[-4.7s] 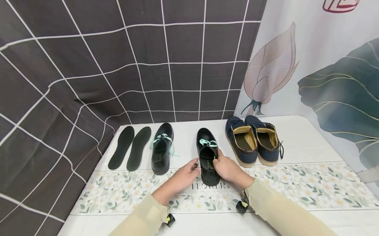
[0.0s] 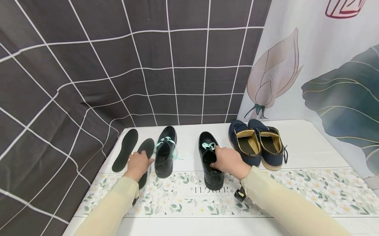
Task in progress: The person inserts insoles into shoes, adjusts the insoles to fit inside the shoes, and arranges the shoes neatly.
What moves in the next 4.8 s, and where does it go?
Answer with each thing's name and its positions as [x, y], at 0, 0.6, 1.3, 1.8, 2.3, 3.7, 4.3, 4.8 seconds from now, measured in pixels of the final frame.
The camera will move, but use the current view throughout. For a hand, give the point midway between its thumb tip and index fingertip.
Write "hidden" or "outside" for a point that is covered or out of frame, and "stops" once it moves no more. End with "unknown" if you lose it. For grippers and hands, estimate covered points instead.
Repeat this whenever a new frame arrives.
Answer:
black insole with green edge: [143, 163] [143, 163] [143, 163] [143, 169] [142, 173] [138, 181] [162, 186] [185, 189]
left hand: [149, 157] [149, 157] [149, 157] [148, 159] [148, 166] [140, 172] [166, 177] [187, 180]

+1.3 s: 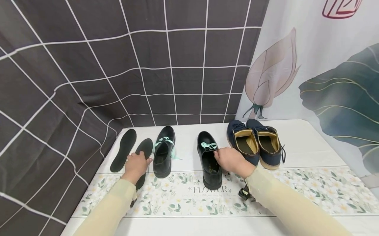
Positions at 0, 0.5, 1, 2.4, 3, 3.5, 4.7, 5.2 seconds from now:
black insole with green edge: [141, 163] [141, 169] [141, 173] [136, 181] [160, 186] [183, 189] [212, 176] [211, 170]
left hand: [147, 158] [147, 159] [147, 166] [138, 173] [164, 177] [185, 180] [212, 170] [215, 166]

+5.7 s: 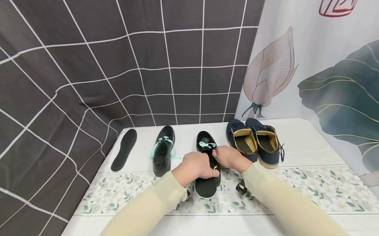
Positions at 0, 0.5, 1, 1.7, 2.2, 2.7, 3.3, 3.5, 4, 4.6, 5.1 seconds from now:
black insole with green edge: [208, 175] [209, 172] [211, 167] [209, 168] [209, 168] [208, 166] [210, 164] [209, 164] [209, 161] stops

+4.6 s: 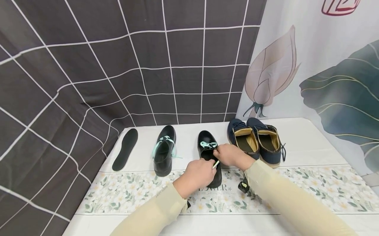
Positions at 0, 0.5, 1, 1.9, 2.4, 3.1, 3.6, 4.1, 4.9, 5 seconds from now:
left hand: [216, 167] [216, 165] [224, 166] [216, 166] [220, 172] [221, 173] [218, 173] [215, 168] stops
right hand: [220, 156] [221, 156] [220, 156] [220, 155] [215, 150] [213, 152] stops

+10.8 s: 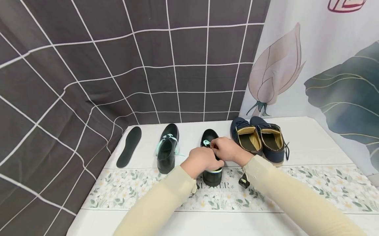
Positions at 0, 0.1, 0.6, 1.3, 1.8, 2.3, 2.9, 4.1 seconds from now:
right hand: [214, 150] [214, 150] [214, 151] [216, 149] [215, 148] [216, 148] [216, 149] [222, 149]

